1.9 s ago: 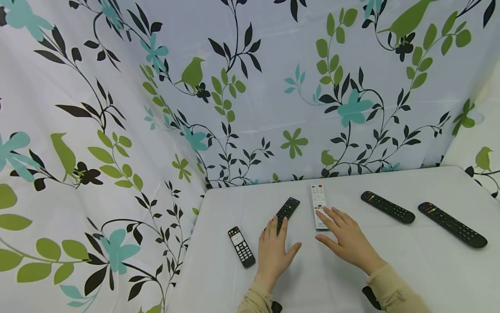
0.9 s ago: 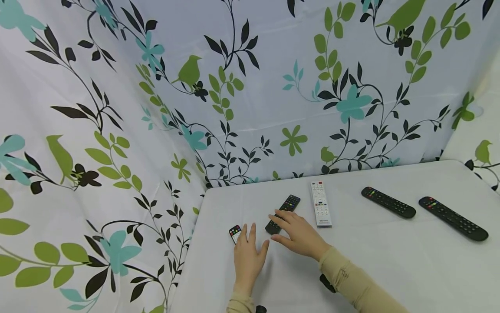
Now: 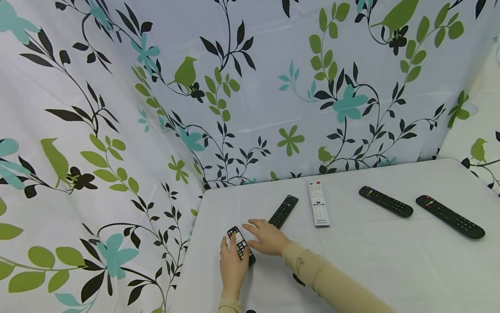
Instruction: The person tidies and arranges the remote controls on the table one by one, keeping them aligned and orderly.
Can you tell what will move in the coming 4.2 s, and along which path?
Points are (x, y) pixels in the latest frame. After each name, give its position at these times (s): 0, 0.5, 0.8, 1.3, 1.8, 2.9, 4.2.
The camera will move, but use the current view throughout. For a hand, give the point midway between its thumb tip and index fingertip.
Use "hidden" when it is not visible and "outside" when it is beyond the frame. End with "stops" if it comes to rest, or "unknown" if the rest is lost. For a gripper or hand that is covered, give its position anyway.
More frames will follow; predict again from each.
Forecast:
small black remote with white buttons: (241, 246) (241, 246) (241, 244) (241, 242) (243, 243) (252, 242) (251, 243)
left hand: (236, 240) (230, 243) (230, 245) (232, 245) (234, 243) (243, 242) (250, 222)
right hand: (242, 233) (244, 244) (245, 245) (244, 246) (245, 248) (252, 251) (268, 231)

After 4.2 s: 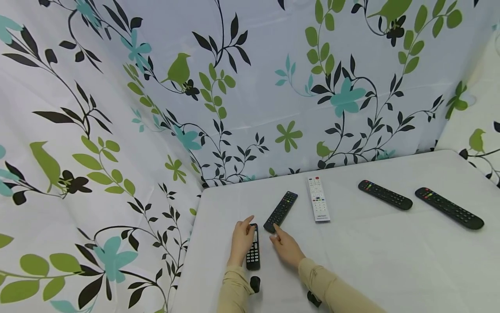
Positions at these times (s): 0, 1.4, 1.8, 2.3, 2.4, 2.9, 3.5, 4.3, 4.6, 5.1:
black rectangular remote: (280, 212) (280, 212) (278, 213) (280, 217) (280, 219) (281, 223) (280, 232) (279, 243) (279, 246) (276, 251)
left hand: (250, 220) (268, 214) (267, 218) (270, 220) (270, 221) (271, 227) (270, 235) (269, 245) stops
right hand: (268, 229) (280, 217) (281, 217) (281, 220) (282, 222) (283, 226) (283, 234) (282, 245) (281, 247) (281, 249)

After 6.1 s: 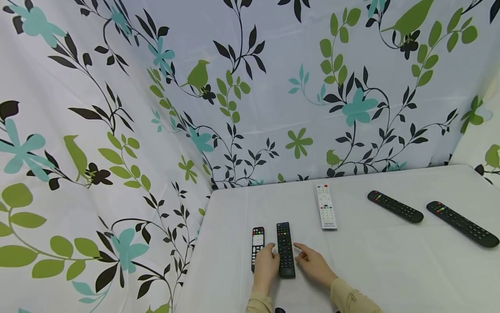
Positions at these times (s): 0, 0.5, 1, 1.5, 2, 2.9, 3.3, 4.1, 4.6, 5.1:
white remote: (326, 207) (326, 207) (326, 207) (327, 206) (326, 207) (325, 207) (324, 210) (321, 220) (320, 226) (319, 232)
left hand: (273, 248) (294, 230) (308, 212) (315, 204) (312, 208) (315, 214) (314, 216) (311, 227) (311, 233) (309, 239)
right hand: (290, 250) (303, 227) (324, 205) (328, 197) (329, 204) (329, 210) (327, 213) (323, 222) (323, 227) (321, 234)

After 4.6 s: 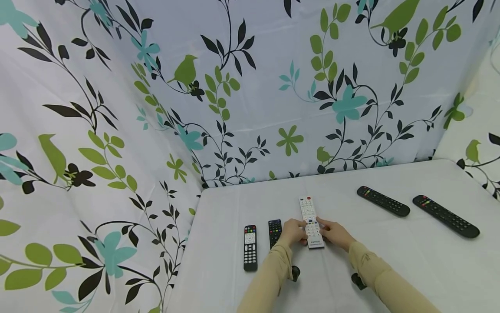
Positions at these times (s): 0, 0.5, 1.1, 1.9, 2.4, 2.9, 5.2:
white remote: (312, 223) (310, 229) (309, 235) stops
left hand: (302, 230) (301, 236) (299, 243) (299, 249) (299, 249) (296, 242) (351, 215)
right hand: (314, 224) (313, 231) (311, 238) (311, 243) stops

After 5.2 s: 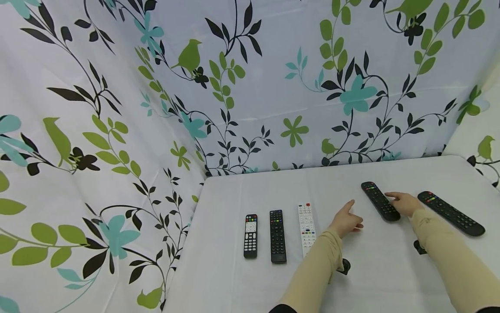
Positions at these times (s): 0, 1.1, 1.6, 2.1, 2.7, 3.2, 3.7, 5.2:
black rounded remote: hidden (358, 208) (351, 213) (347, 218) (344, 220) stops
left hand: (353, 209) (344, 214) (341, 216) (337, 220) (333, 224) (332, 225) (331, 224) (379, 220)

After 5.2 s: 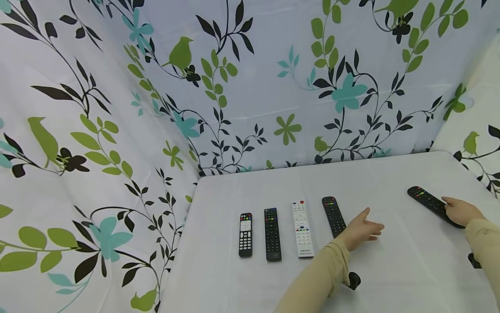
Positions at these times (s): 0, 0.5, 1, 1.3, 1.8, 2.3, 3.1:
black rounded remote with red button: hidden hidden (405, 208) (391, 208) (385, 209) (375, 214) hidden
left hand: (371, 216) (368, 219) (369, 222) (368, 225) stops

